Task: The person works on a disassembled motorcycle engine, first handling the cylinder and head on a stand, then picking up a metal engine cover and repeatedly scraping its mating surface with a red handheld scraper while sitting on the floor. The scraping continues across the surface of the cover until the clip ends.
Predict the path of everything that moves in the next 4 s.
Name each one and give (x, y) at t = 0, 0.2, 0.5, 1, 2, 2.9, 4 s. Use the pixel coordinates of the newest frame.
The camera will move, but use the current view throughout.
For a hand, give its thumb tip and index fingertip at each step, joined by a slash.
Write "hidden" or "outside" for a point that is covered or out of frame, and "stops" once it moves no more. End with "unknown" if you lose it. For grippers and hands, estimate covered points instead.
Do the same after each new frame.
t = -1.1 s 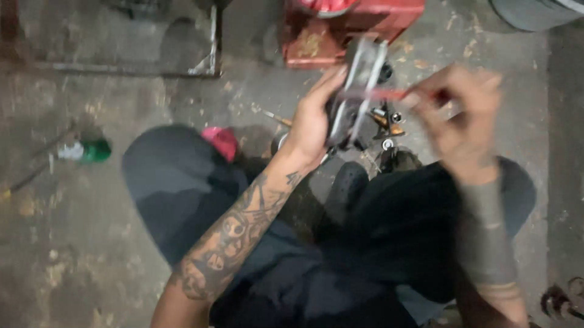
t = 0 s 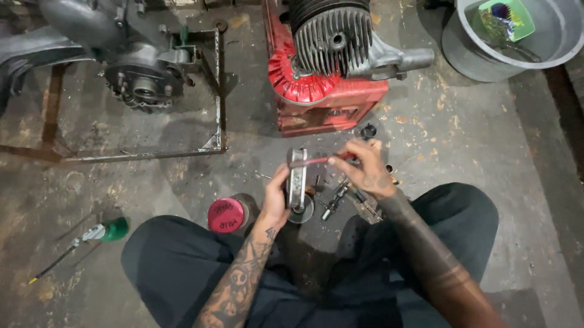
oval silver metal engine cover: (297, 180) (290, 179) (286, 176) (293, 183) (305, 192) (303, 185) (299, 179)
red handheld scraper: (323, 160) (311, 184) (309, 188) (322, 166) (338, 169) (316, 192) (323, 175)
left hand: (285, 166)/(290, 167) (281, 164)/(288, 169) (275, 163)/(281, 165) (288, 170)/(292, 168) (304, 176)/(310, 180) (300, 167)/(307, 172) (298, 165)/(298, 174)
right hand: (326, 165)/(334, 163) (320, 178)/(329, 178) (320, 184)/(327, 180) (333, 173)/(337, 168) (346, 172)/(353, 166) (324, 184)/(339, 176) (333, 177)/(346, 168)

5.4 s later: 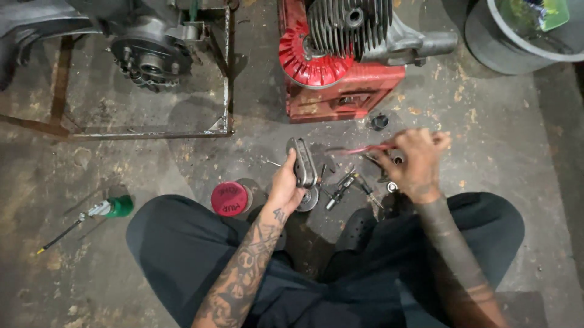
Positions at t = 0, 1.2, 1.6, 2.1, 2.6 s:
oval silver metal engine cover: (302, 162) (314, 152) (318, 151) (327, 154) (326, 157)
red handheld scraper: (367, 149) (348, 161) (349, 161) (353, 158) (370, 149)
left hand: (290, 152)/(303, 154) (301, 156)/(308, 162) (305, 159)/(309, 164) (309, 160)/(319, 167) (309, 169)/(321, 165)
right hand: (369, 155)/(381, 150) (356, 165)/(366, 157) (359, 160)/(369, 154) (358, 161)/(369, 150) (372, 157)/(384, 152)

